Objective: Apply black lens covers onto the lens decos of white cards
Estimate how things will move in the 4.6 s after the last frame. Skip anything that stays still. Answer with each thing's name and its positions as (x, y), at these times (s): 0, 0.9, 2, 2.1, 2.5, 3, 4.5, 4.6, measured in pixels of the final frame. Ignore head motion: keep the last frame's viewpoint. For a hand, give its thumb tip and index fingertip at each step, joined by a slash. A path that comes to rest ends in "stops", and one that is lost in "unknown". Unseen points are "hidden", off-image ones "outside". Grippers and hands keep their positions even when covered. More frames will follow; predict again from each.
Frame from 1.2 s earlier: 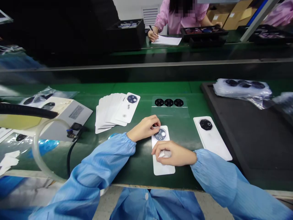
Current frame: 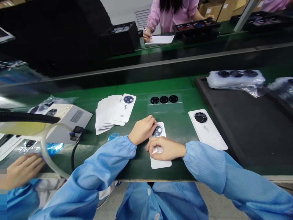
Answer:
white card with lens deco: (160, 145) (159, 145) (160, 145) (160, 145) (161, 146) (164, 154) stops
blue protective film: (157, 131) (157, 131) (156, 131) (156, 132) (157, 133) (163, 138) stops
small white wiping cloth: (156, 150) (156, 150) (156, 150) (156, 150) (157, 150) (178, 139) (180, 143) (180, 145)
left hand: (156, 124)/(155, 126) (155, 125)/(156, 125) (151, 132)/(151, 136) (151, 135)/(151, 138) (151, 137)/(154, 139) (158, 140)/(160, 141) (158, 145)/(162, 144) (158, 145)/(162, 144)
right hand: (154, 157)/(153, 157) (154, 157)/(154, 158) (153, 156)/(154, 157) (153, 156)/(154, 157) (153, 158)/(155, 158) (171, 145)/(173, 146) (173, 145)/(176, 149) (174, 146)/(176, 151)

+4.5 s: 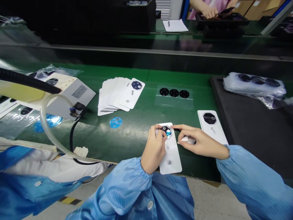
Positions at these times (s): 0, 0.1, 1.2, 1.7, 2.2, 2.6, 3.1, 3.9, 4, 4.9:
white card with lens deco: (168, 149) (169, 149) (169, 149) (168, 147) (164, 145) stops
blue protective film: (168, 133) (168, 133) (168, 134) (167, 133) (166, 132) (166, 138) (163, 151) (163, 150) (163, 151) (116, 122)
small white wiping cloth: (187, 140) (187, 141) (186, 140) (184, 141) (182, 139) (181, 140) (183, 134) (183, 145) (183, 145) (183, 139)
left hand: (163, 137)/(167, 137) (163, 137)/(167, 138) (162, 138)/(166, 138) (161, 137)/(165, 138) (161, 135)/(162, 136) (162, 140)/(162, 142) (155, 157)/(158, 160) (155, 156)/(159, 159) (155, 156)/(159, 160) (108, 119)/(110, 117)
right hand: (180, 141)/(182, 145) (180, 142)/(182, 147) (180, 141)/(181, 146) (179, 141)/(181, 145) (180, 141)/(179, 144) (180, 143)/(178, 147) (178, 137)/(177, 140) (180, 145)/(179, 149) (179, 145)/(179, 149) (178, 133)/(179, 135)

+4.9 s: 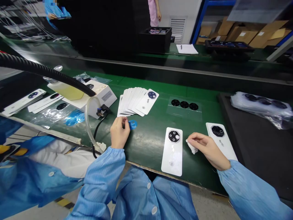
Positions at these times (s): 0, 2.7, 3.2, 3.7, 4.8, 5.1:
white card with lens deco: (173, 151) (42, 165) (44, 165) (76, 180) (173, 152) (171, 151)
small white wiping cloth: (192, 146) hidden hidden (189, 133) (177, 138) (174, 139)
left hand: (126, 121)/(128, 120) (18, 163)/(25, 159) (20, 163)/(29, 159) (55, 181)/(54, 173) (174, 146)/(175, 128) (174, 145)/(173, 125)

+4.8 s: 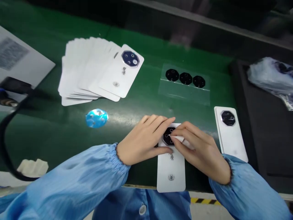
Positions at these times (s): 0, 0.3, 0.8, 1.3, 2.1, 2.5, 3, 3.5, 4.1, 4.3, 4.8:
small white wiping cloth: (179, 139) (174, 140) (174, 138) (175, 137) (189, 147) (178, 148) (177, 149) (209, 131) (212, 132) (212, 133) (213, 134)
left hand: (173, 150)/(174, 120) (172, 147)/(172, 116) (172, 146)/(172, 115) (173, 148)/(173, 115) (173, 147)/(173, 115) (170, 145)/(172, 116) (171, 144)/(173, 116) (172, 149)/(173, 117) (163, 104)/(166, 97) (166, 83)/(166, 79) (179, 81)/(167, 69)
right hand: (177, 138)/(172, 139) (171, 140)/(167, 138) (174, 141)/(168, 141) (175, 137)/(168, 139) (181, 146)/(176, 142) (183, 149)/(171, 142) (184, 152)/(171, 143) (202, 129)/(201, 127) (204, 128)/(201, 127) (205, 129)/(202, 128) (205, 129)/(200, 128)

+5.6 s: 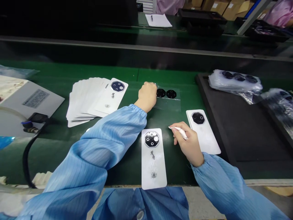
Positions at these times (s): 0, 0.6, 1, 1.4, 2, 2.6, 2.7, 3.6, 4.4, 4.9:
small white wiping cloth: (179, 131) (180, 132) (180, 132) (179, 132) (169, 135) (166, 136) stops
black octagonal lens cover: (151, 90) (151, 89) (149, 87) (139, 93) (145, 133) (151, 138) stops
left hand: (155, 95)/(152, 88) (154, 95)/(154, 86) (155, 95)/(155, 87) (143, 95)/(141, 85) (146, 144)/(145, 119) (150, 146)/(154, 129) (150, 147)/(154, 130) (150, 146)/(154, 127) (151, 144)/(152, 126) (151, 144)/(153, 129)
right hand: (173, 128)/(170, 129) (173, 129)/(170, 130) (173, 129)/(170, 130) (172, 129)/(170, 130) (167, 135)/(162, 135) stops

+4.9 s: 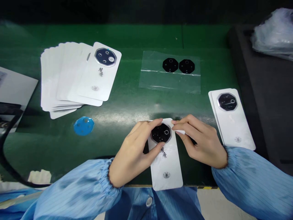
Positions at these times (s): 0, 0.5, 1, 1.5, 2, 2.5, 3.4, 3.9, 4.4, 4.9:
white card with lens deco: (165, 154) (165, 154) (165, 154) (165, 153) (165, 153) (164, 153) (173, 142) (170, 146) (172, 146) (239, 123)
small white wiping cloth: (180, 132) (181, 132) (181, 132) (181, 133) (182, 132) (188, 130) (201, 124) (199, 127) (212, 121) outside
black octagonal lens cover: (161, 133) (161, 133) (161, 133) (162, 132) (161, 133) (159, 133) (170, 123) (167, 125) (167, 123) (234, 98)
left hand: (160, 141)/(162, 121) (160, 140)/(165, 122) (160, 140)/(164, 121) (159, 140)/(164, 120) (161, 140)/(164, 118) (163, 149)/(156, 118) (175, 123)/(174, 108) (164, 115)/(171, 111) (166, 113)/(172, 108) (236, 88)/(230, 87)
right hand: (180, 130)/(172, 131) (181, 130)/(172, 131) (180, 130)/(172, 130) (180, 130)/(173, 130) (182, 131)/(173, 131) (166, 147)/(162, 148) (193, 122)/(187, 123) (189, 126)/(184, 126) (197, 124)/(191, 122) outside

